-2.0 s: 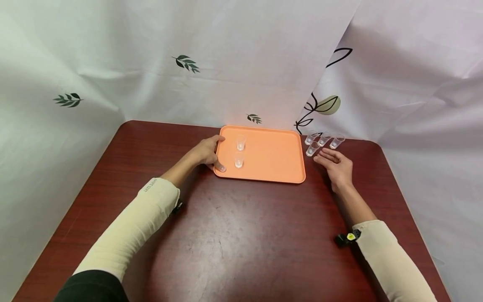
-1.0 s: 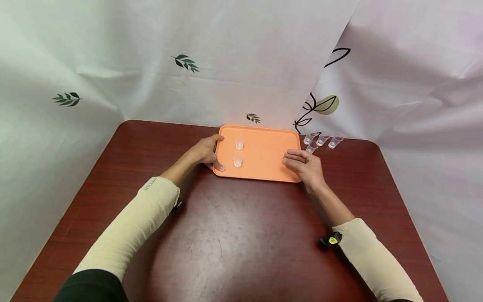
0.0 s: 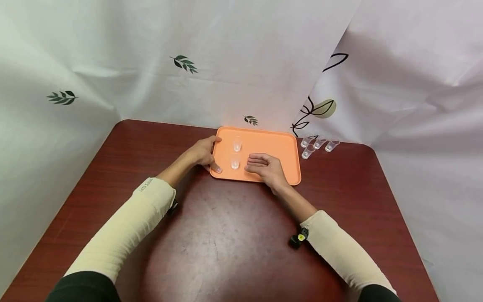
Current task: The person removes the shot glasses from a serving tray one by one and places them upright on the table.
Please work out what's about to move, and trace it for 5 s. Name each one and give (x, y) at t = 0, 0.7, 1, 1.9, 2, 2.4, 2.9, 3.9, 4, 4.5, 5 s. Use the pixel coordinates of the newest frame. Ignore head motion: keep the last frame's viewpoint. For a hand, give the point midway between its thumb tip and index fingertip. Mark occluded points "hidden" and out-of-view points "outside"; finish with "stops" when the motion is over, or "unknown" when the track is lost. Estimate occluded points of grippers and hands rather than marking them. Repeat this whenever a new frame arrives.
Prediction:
clear shot glass: (235, 162) (235, 161) (235, 161) (251, 162) (254, 163) (271, 163) (291, 163) (319, 159) (319, 158) (321, 154) (321, 153)
right hand: (244, 162) (231, 160) (229, 160) (245, 161) (248, 161) (267, 160) (289, 158) (317, 155) (318, 155) (320, 151) (327, 156)

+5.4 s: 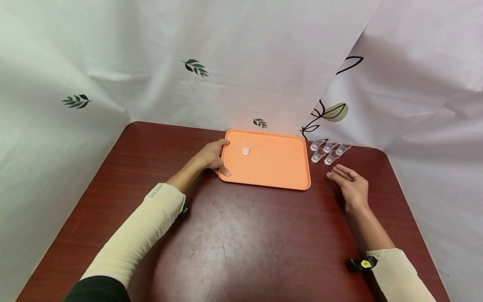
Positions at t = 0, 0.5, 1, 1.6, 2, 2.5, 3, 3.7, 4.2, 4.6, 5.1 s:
clear shot glass: (246, 148) (246, 148) (246, 148) (246, 148) (246, 148) (247, 148) (249, 151) (270, 159) (296, 168) (320, 167) (342, 165)
right hand: (332, 169) (305, 162) (279, 158) (255, 153) (245, 147) (242, 146) (244, 150) (266, 159) (296, 163) (321, 163) (342, 161)

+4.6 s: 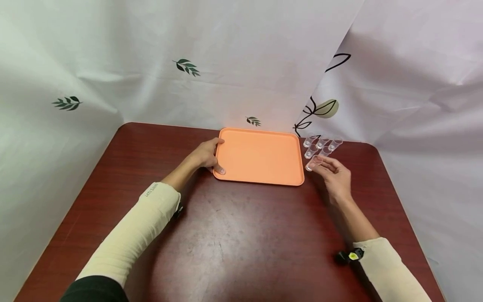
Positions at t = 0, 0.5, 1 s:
clear shot glass: (312, 164) (334, 161) (337, 159)
right hand: (313, 160) (334, 156) (338, 154)

